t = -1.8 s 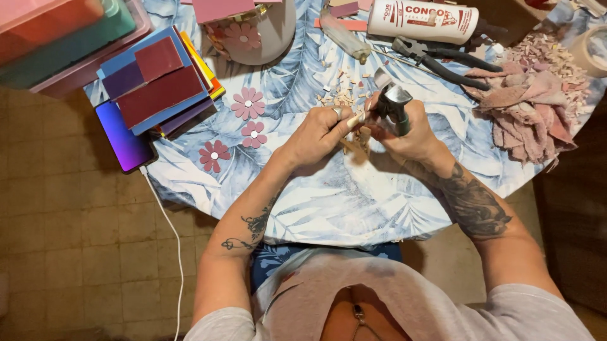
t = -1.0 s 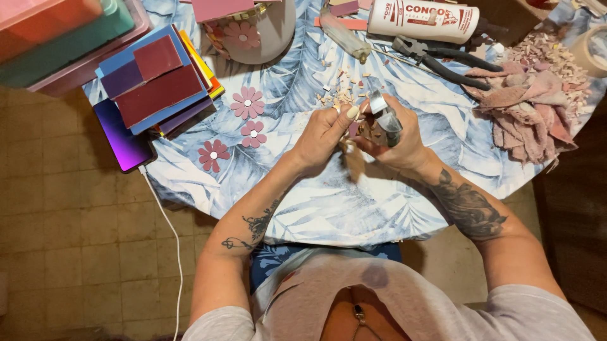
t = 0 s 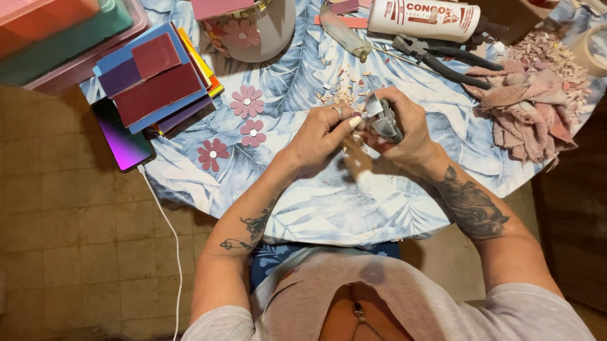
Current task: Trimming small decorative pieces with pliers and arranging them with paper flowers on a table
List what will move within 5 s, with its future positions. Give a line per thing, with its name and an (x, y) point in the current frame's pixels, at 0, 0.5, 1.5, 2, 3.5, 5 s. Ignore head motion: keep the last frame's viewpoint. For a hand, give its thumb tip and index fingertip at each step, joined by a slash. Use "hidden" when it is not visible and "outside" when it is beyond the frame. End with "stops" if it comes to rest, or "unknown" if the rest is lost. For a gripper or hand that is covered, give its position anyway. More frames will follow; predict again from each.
green-handled tile nippers: (382, 119) (393, 111) (385, 110) (370, 107) (371, 115) (369, 125)
small mauve petal piece: (361, 123) (360, 114) (351, 106) (336, 102) (337, 113) (338, 127)
left hand: (356, 118)/(358, 133) (353, 114)/(352, 131) (346, 103)/(350, 114) (328, 97)/(331, 109) (332, 107)/(330, 118) (331, 125)/(322, 134)
right hand: (356, 133)/(374, 103) (362, 127)/(372, 105) (374, 117)/(377, 94) (390, 118)/(385, 98) (387, 120)/(386, 111) (389, 125)/(387, 118)

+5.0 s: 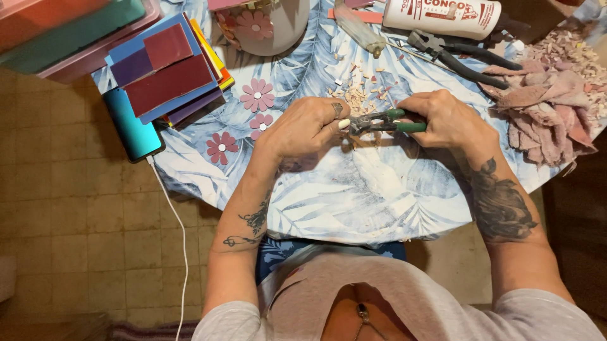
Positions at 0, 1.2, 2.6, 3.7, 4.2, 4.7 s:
green-handled tile nippers: (381, 122) (399, 86) (412, 74) (447, 107) stops
small mauve petal piece: (349, 124) (352, 86) (341, 65) (282, 151) (241, 166) (225, 160)
left hand: (343, 122)/(333, 131) (346, 88)/(360, 90) (322, 73)/(348, 55) (270, 147)/(279, 148) (203, 166)/(178, 145) (171, 177)/(159, 165)
right hand: (400, 123)/(399, 116) (414, 101)/(414, 84) (419, 84)/(422, 70) (350, 144)/(354, 127) (245, 172)/(250, 164) (234, 167)/(237, 156)

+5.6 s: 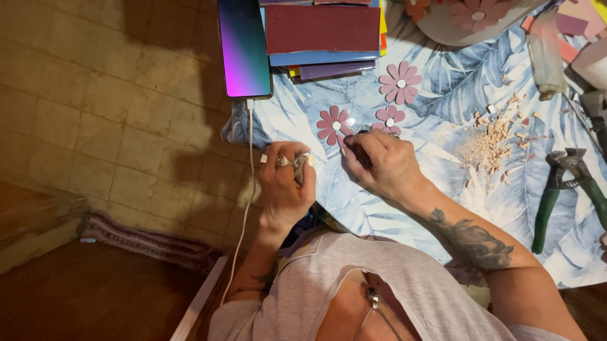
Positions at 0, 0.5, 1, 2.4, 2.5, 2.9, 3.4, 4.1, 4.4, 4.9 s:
left hand: (307, 161)/(307, 151) (305, 159)/(306, 153) (306, 158)/(307, 152) (312, 156)/(316, 140) (313, 157)/(316, 141) (338, 188)/(337, 157) (341, 185)/(330, 146) (354, 186)/(315, 129) (354, 188)/(320, 131) (345, 186)/(314, 149)
right hand: (345, 151)/(351, 145) (342, 147)/(349, 141) (342, 146)/(349, 139) (366, 162)/(356, 136) (366, 162)/(356, 136) (357, 181)/(344, 153) (354, 181)/(343, 151) (354, 180)/(357, 116) (353, 182)/(356, 118) (359, 183)/(354, 142)

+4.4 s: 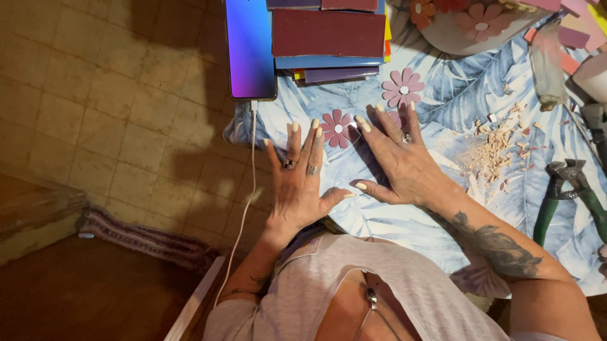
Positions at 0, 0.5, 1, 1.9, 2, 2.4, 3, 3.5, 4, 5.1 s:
left hand: (354, 191)/(323, 133) (346, 189)/(316, 151) (345, 184)/(321, 145) (344, 181)/(318, 144) (344, 181)/(318, 144) (346, 181)/(320, 142) (318, 232)/(342, 155) (329, 155)/(311, 123) (348, 156)/(326, 113) (334, 199)/(325, 156)
right hand: (354, 185)/(359, 121) (360, 186)/(357, 145) (355, 189)/(352, 155) (354, 188)/(351, 153) (354, 188)/(351, 153) (355, 189)/(352, 153) (350, 232)/(339, 180) (375, 129)/(360, 111) (353, 117)/(338, 109) (354, 185)/(343, 155)

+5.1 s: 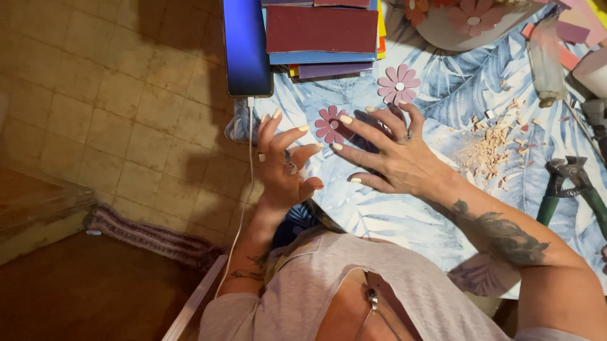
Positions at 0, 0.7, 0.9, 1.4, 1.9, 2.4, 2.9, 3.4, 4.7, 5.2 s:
green-handled tile nippers: (569, 190) (569, 190) (569, 190) (569, 190) outside (442, 220) (414, 245) (398, 223) (380, 225) (334, 245)
pink cloth rag: hidden hidden hidden outside outside outside outside outside (606, 256) (450, 273)
translucent-handled cutter tool: (547, 68) (547, 68) (547, 68) (547, 68) (547, 68) (585, 85) (549, 18) (572, 43) stops
left hand: (325, 191)/(317, 149) (334, 195)/(324, 152) (340, 178)/(337, 168) (437, 219)/(464, 198) outside/(599, 250) (508, 270)/(536, 216) (464, 278)/(493, 246) (449, 268)/(468, 222) (424, 280)/(448, 225) (386, 288)/(404, 257)
right hand: (347, 178)/(336, 149) (348, 198)/(337, 161) (386, 211)/(382, 184) (551, 215)/(577, 200) (606, 253)/outside outside (569, 54)/(586, 44) outside (587, 274)/outside (473, 312)/(474, 302)

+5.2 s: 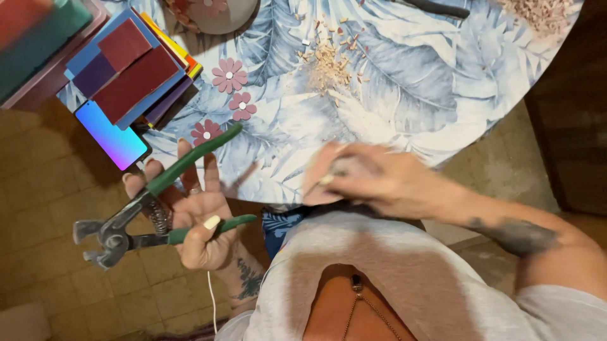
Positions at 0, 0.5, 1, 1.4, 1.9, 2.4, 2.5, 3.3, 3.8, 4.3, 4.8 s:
green-handled tile nippers: (154, 213) (152, 224) (148, 219) (126, 240) (137, 228) (151, 220) (153, 220) (179, 231) (188, 227) (192, 223) (219, 212)
pink cloth rag: (324, 175) (314, 160) (402, 84) (313, 136) (311, 67) (305, 57) (307, 42) (364, 35) (376, 52) (350, 81) (429, 75)
small pile of tile chips: (327, 66) (327, 66) (327, 66) (327, 66) (336, 63) (333, 59) (333, 48) (378, 57) (409, 63) (396, 71) (457, 75)
left hand: (212, 216)/(133, 182) (209, 230)/(128, 199) (210, 226)/(131, 190) (189, 240)/(113, 206) (196, 231)/(128, 193) (206, 228)/(139, 185) (209, 229)/(144, 187) (232, 240)/(164, 193) (240, 238)/(178, 187) (241, 233)/(182, 185) (264, 224)/(212, 173)
right hand: (344, 190)/(327, 181) (300, 161)/(279, 152) (390, 94)/(389, 80) (296, 151)/(290, 154) (277, 59)/(283, 48) (268, 51)/(271, 22) (269, 35)/(276, 1) (346, 29)/(335, 24) (365, 44)/(379, 23) (320, 79)/(322, 45) (415, 47)/(438, 29)

